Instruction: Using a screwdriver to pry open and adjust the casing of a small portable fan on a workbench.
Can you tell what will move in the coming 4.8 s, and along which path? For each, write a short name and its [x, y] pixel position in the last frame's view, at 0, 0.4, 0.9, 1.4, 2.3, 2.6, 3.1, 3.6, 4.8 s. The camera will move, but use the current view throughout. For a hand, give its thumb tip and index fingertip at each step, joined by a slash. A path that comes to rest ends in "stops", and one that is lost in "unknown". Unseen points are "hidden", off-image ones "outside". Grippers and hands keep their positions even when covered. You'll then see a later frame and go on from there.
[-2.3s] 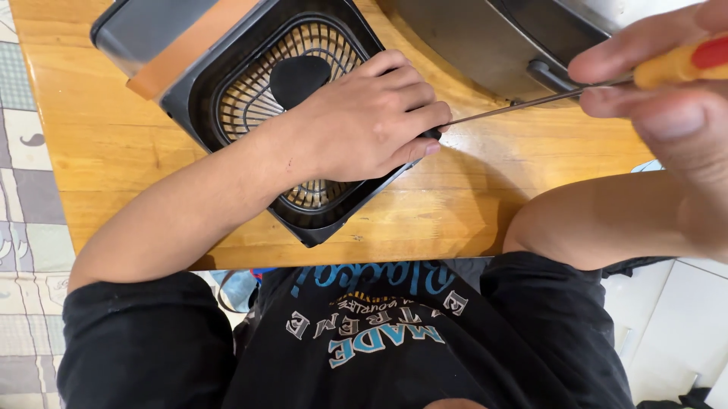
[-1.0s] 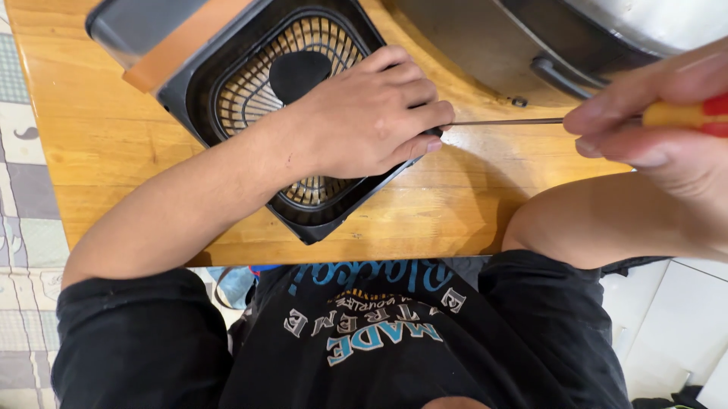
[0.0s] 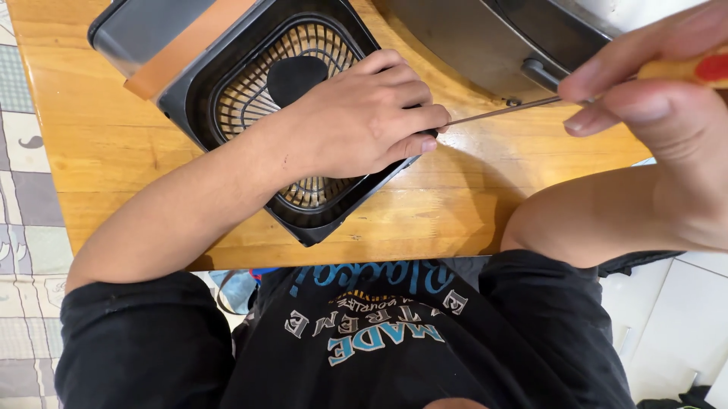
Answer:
red and yellow screwdriver: [644, 75] [652, 56] [639, 79] [619, 102] [613, 128] [658, 127] [650, 115] [659, 87] [608, 126]
right hand: [630, 83]/[661, 53] [653, 55]/[631, 43] [613, 72]/[603, 66] [610, 112]/[627, 78] [609, 139]/[615, 108] [598, 135]/[581, 137] [574, 122]/[594, 101] [578, 123]/[584, 99] [564, 137]/[567, 137]

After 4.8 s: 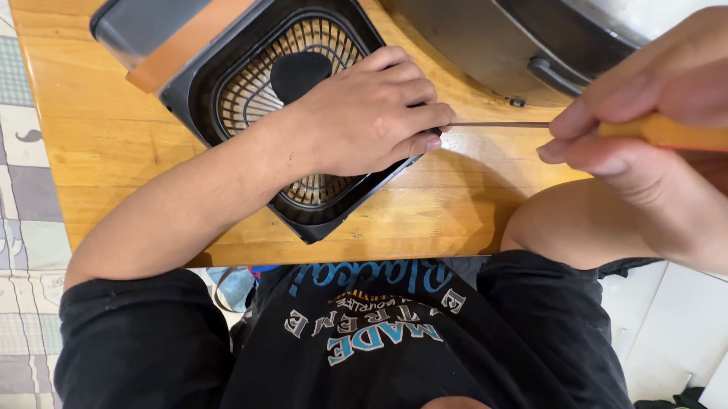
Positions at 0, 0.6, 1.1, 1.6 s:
red and yellow screwdriver: [614, 128] [608, 135] [617, 110] [616, 97]
right hand: [570, 139]/[573, 139] [585, 134]/[566, 120] [572, 123]/[569, 114] [635, 104]/[615, 58]

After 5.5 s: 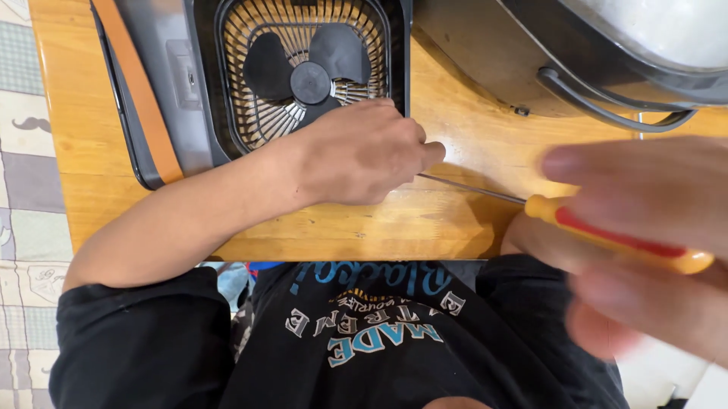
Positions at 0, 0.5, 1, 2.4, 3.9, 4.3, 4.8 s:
black portable fan with orange strap: [271, 82] [277, 76] [274, 78] [305, 144] [324, 199] stops
red and yellow screwdriver: hidden hidden [546, 194] [604, 132] [587, 96] [586, 119] [584, 122]
left hand: [407, 165]/[409, 166] [405, 160]/[395, 168] [386, 159]/[416, 164] [255, 113]/[235, 78] [428, 119]/[436, 113] stops

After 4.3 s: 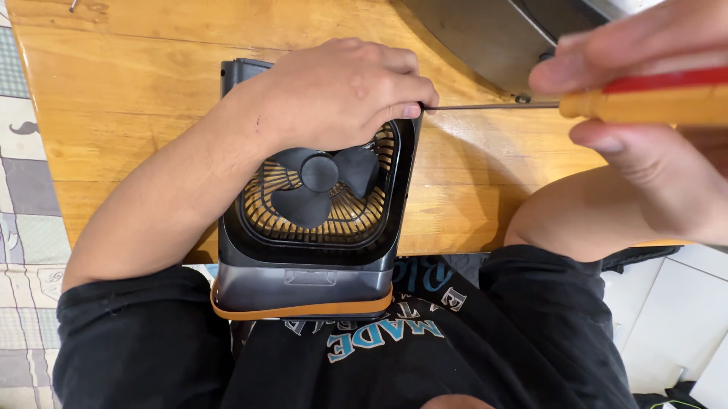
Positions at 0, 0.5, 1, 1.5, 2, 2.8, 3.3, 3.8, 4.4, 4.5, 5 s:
red and yellow screwdriver: [580, 105] [577, 108] [577, 107] [580, 105] [583, 99] [575, 105] [571, 101] [575, 89] [583, 67] [583, 68] [592, 59]
right hand: [579, 123]/[577, 50] [658, 121]/[594, 58] [673, 117]/[630, 54] [672, 98]/[657, 43] [664, 92]/[660, 53] [637, 105]/[649, 34] [628, 112]/[651, 55] [612, 97]/[590, 40] [584, 64]/[574, 47] [589, 66]/[585, 52] [605, 66]/[554, 63]

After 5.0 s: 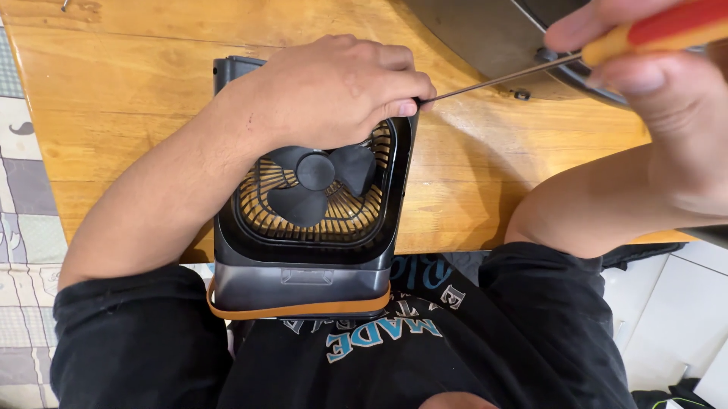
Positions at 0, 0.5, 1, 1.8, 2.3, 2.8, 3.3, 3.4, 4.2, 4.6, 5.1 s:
red and yellow screwdriver: [594, 52] [593, 48] [580, 47] [575, 48] [583, 46] [578, 54] [598, 59] [586, 69] [603, 60] [568, 86] [581, 68]
right hand: [608, 60]/[555, 57] [587, 47]/[584, 56] [560, 56]/[555, 91] [576, 52]/[530, 63] [563, 52]/[559, 37] [519, 73]/[542, 62] [538, 72]/[566, 54] [539, 80]/[580, 45] [533, 86]/[571, 54] [540, 83]/[569, 55] [543, 85]/[563, 63]

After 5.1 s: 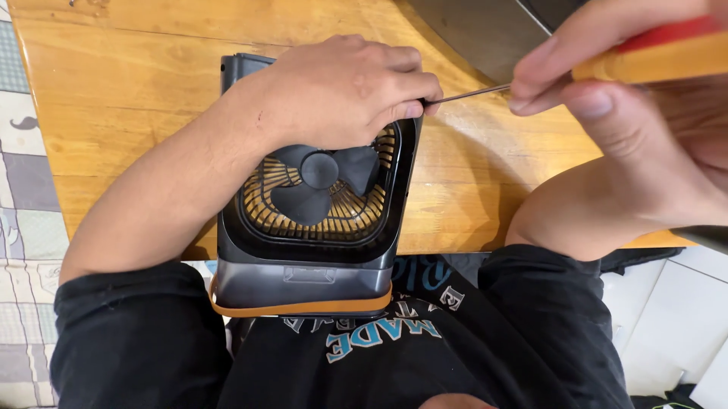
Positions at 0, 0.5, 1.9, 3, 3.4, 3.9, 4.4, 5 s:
red and yellow screwdriver: [585, 72] [595, 64] [579, 95] [559, 83] [557, 87] [562, 73] [545, 85] [539, 87]
right hand: [547, 87]/[566, 67] [570, 70]/[566, 50] [508, 88]/[518, 74] [533, 75]/[534, 58] [539, 72]/[538, 54] [548, 56]/[543, 39] [538, 69]/[528, 49] [545, 59]/[532, 40]

